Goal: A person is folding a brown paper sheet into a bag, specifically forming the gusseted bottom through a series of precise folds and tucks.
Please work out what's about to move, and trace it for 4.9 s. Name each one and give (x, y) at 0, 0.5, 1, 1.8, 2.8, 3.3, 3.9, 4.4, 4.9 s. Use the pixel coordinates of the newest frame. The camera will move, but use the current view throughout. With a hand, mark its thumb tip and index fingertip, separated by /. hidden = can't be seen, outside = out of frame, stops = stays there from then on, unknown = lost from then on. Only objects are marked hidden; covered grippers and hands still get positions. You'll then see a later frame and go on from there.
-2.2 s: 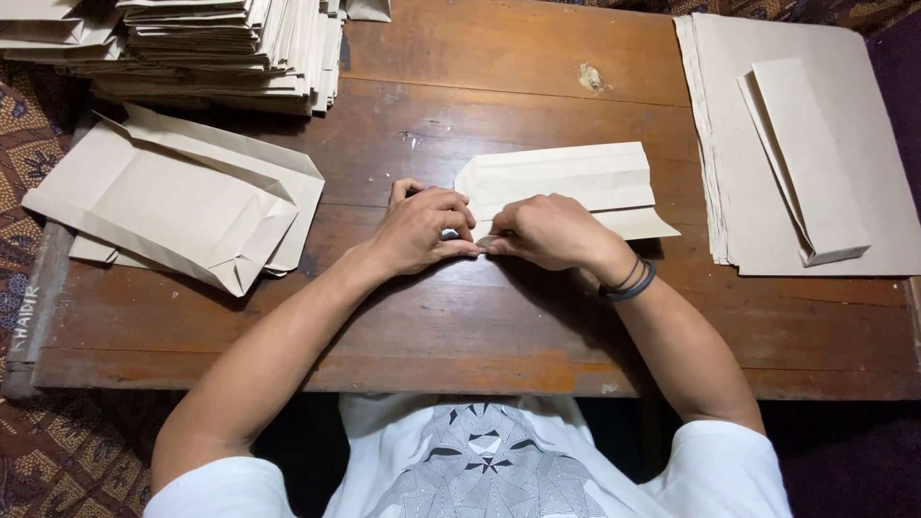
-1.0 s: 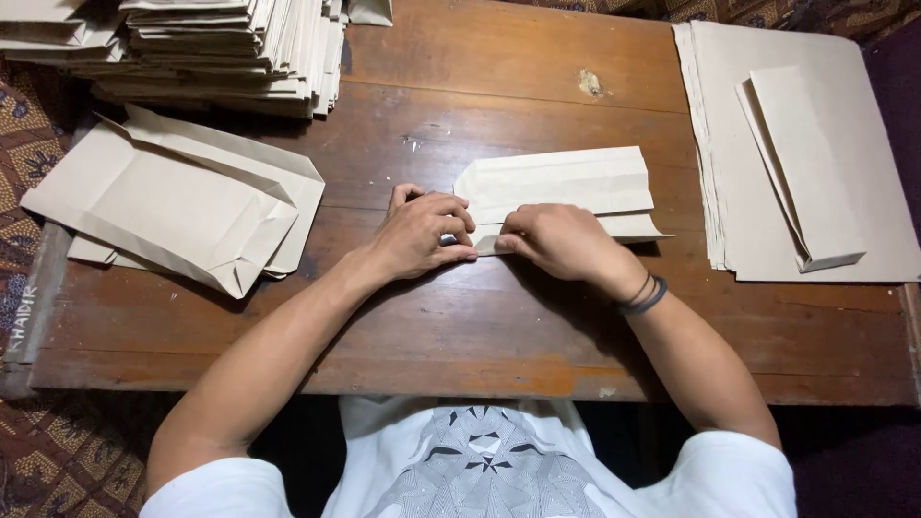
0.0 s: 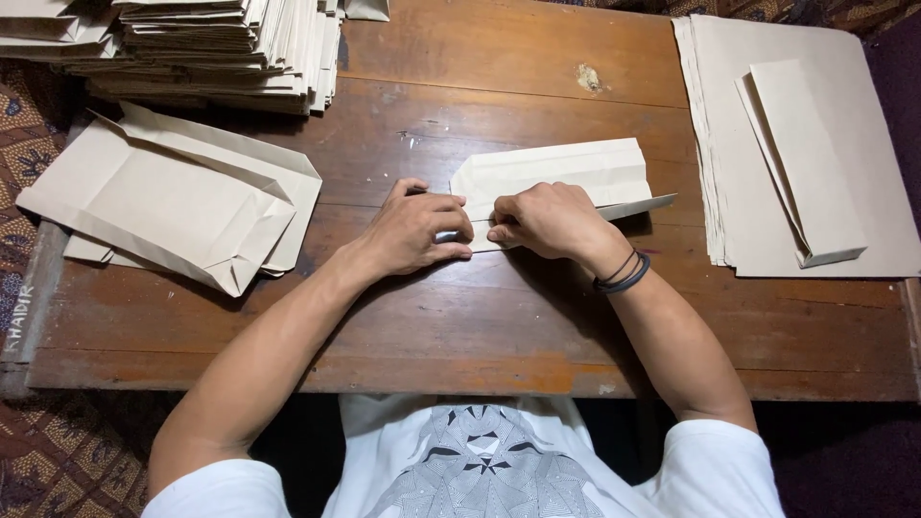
partly folded brown paper bag: (554, 190) (554, 189) (554, 190) (551, 191) (551, 192) (535, 184) (529, 171) stops
left hand: (471, 252)/(465, 241) (466, 240)/(468, 235) (476, 245)/(468, 240) (475, 248)/(468, 241) (489, 244)/(472, 239) (466, 218)/(451, 217) (467, 235)/(465, 227) stops
right hand: (496, 232)/(507, 232) (497, 233)/(507, 230) (493, 232)/(507, 231) (494, 234)/(507, 233) (555, 240)/(564, 224) (555, 232)/(556, 213) (511, 229)/(507, 212) (490, 222)/(507, 221) (488, 223)/(509, 219)

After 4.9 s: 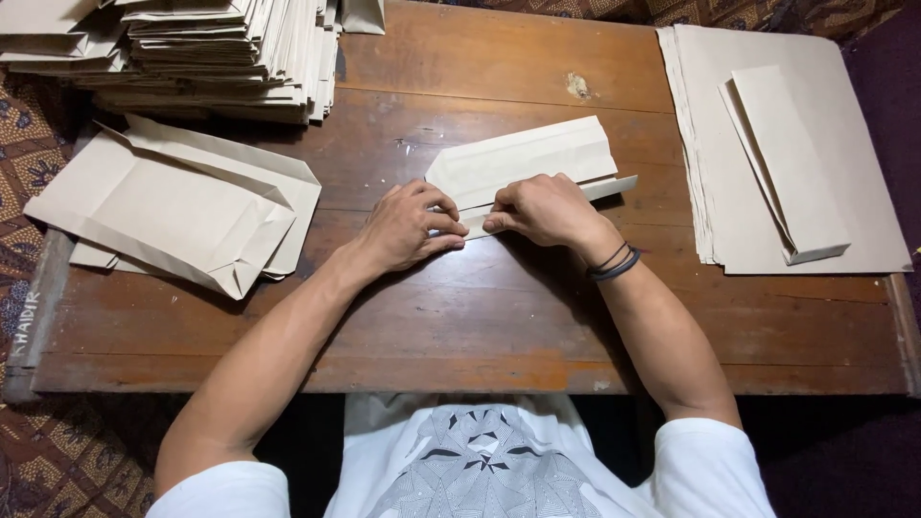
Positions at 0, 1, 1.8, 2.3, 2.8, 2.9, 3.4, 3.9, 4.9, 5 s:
partly folded brown paper bag: (524, 177) (520, 175) (516, 177) (516, 172) (476, 180) stops
left hand: (463, 240)/(458, 234) (465, 234)/(454, 230) (470, 231)/(449, 229) (473, 235)/(481, 229) (485, 257)/(495, 246) (486, 257)/(494, 250) (490, 260)/(489, 255) (490, 263)/(489, 257) (490, 267)/(495, 254) (491, 262)/(491, 249)
right hand: (483, 225)/(504, 221) (586, 206)/(594, 203) (593, 197)/(603, 198) (591, 188)/(606, 189) (527, 214)/(522, 174) (526, 214)/(524, 172) (523, 194)/(516, 160) (530, 167)/(525, 135) (543, 124)/(537, 107) (545, 121)/(539, 104)

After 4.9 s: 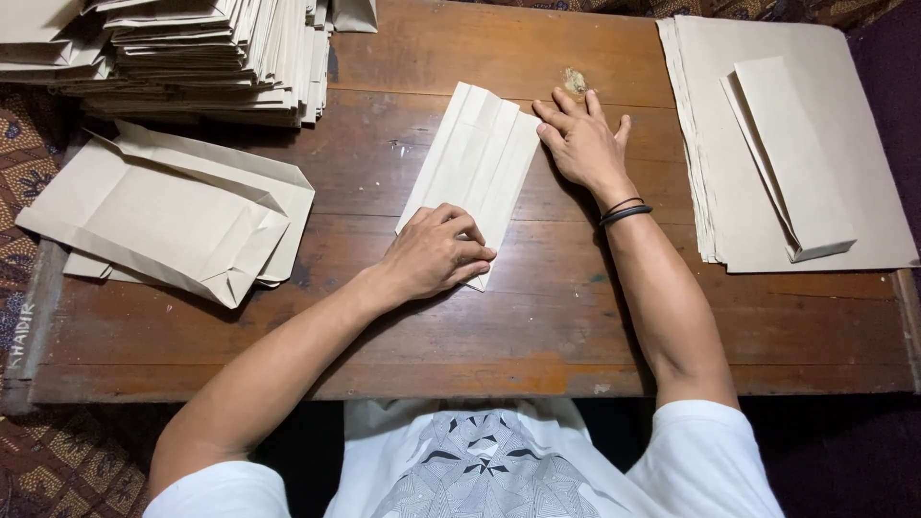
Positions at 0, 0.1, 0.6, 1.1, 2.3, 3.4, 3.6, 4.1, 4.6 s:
left hand: (488, 271)/(493, 256) (489, 266)/(489, 252) (498, 247)/(530, 154) (497, 246)/(528, 155) (503, 250)/(523, 154) (501, 251)/(521, 156) (501, 251)/(523, 158) (501, 253)/(523, 156) (495, 248)/(525, 153)
right hand: (541, 124)/(534, 105) (542, 121)/(536, 102) (542, 120)/(538, 98) (546, 118)/(543, 94) (504, 226)/(532, 129) (492, 262)/(516, 155) (487, 277)/(507, 164) (510, 222)/(546, 124) (539, 131)/(581, 65)

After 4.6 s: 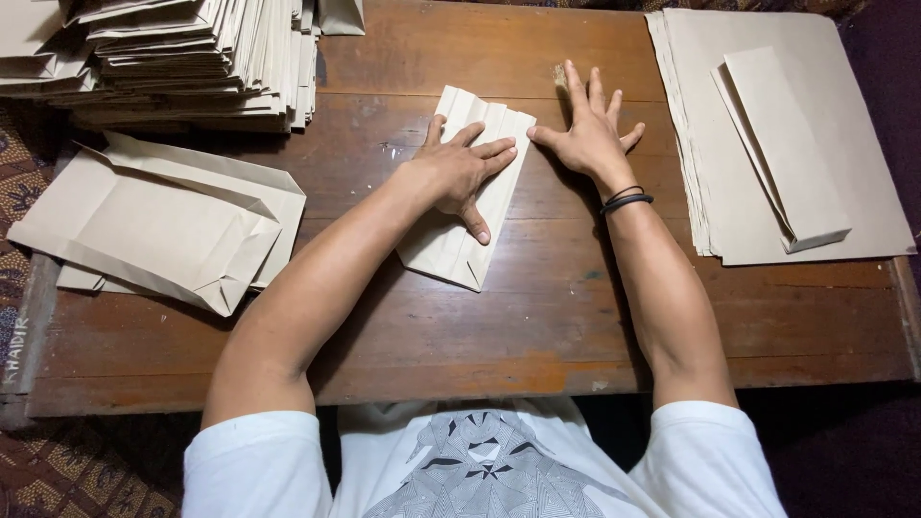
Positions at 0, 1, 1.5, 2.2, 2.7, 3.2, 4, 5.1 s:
left hand: (487, 249)/(515, 152) (503, 222)/(492, 148) (486, 278)/(481, 187) (485, 277)/(480, 187) (486, 278)/(480, 186) (486, 278)/(480, 188) (487, 277)/(481, 187) (497, 255)/(481, 178)
right hand: (528, 130)/(568, 62) (519, 191)/(514, 162) (518, 228)/(512, 185) (504, 196)/(509, 153) (511, 169)/(514, 129) (509, 265)/(494, 224) (515, 296)/(494, 259) (491, 187)/(485, 163)

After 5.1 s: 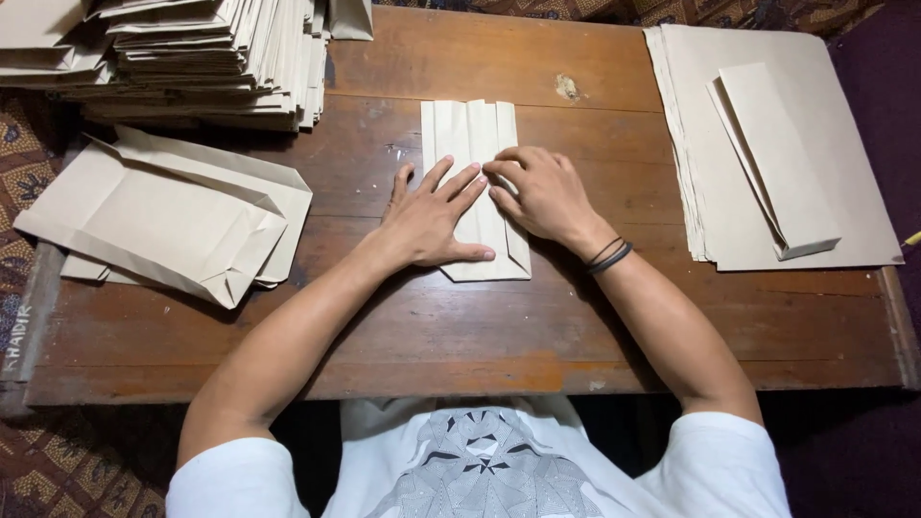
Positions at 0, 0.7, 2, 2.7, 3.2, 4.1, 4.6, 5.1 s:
partly folded brown paper bag: (473, 190) (466, 241) (522, 299) (535, 288) (536, 235) (554, 239) stops
left hand: (498, 257)/(483, 182) (485, 238)/(470, 221) (474, 231)/(464, 205) (475, 220)/(478, 214) (458, 194)/(459, 187) (456, 226)/(449, 210) (454, 232)/(451, 216) (453, 232)/(451, 225)
right hand: (493, 191)/(487, 168) (525, 181)/(535, 166) (492, 211)/(496, 202) (487, 232)/(491, 215) (623, 208)/(629, 204) (485, 215)/(488, 202) (468, 222)/(475, 213) (467, 214)/(480, 221)

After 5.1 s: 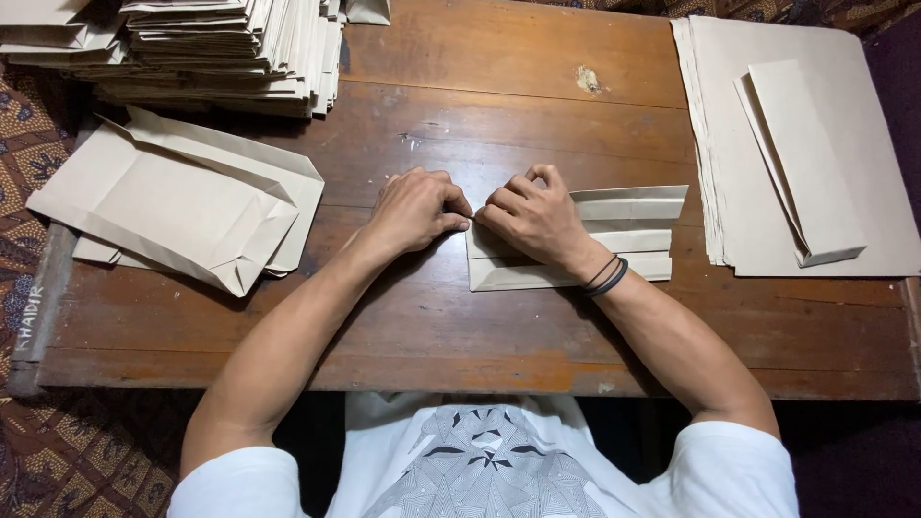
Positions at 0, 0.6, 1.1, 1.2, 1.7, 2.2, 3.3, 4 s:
partly folded brown paper bag: (571, 240) (570, 244) (571, 251) (570, 251) (571, 253) (570, 252) (498, 179) (490, 182)
left hand: (466, 225)/(463, 217) (464, 223)/(461, 219) (464, 223)/(462, 218) (464, 223)/(462, 218) (464, 223)/(460, 218) (464, 223)/(462, 218) (480, 270)/(474, 267) (480, 239)/(495, 207)
right hand: (480, 207)/(494, 214) (508, 211)/(510, 218) (510, 221)/(515, 228) (510, 221)/(513, 229) (506, 228)/(510, 232) (503, 234)/(503, 234) (512, 264)/(500, 250) (506, 270)/(490, 250)

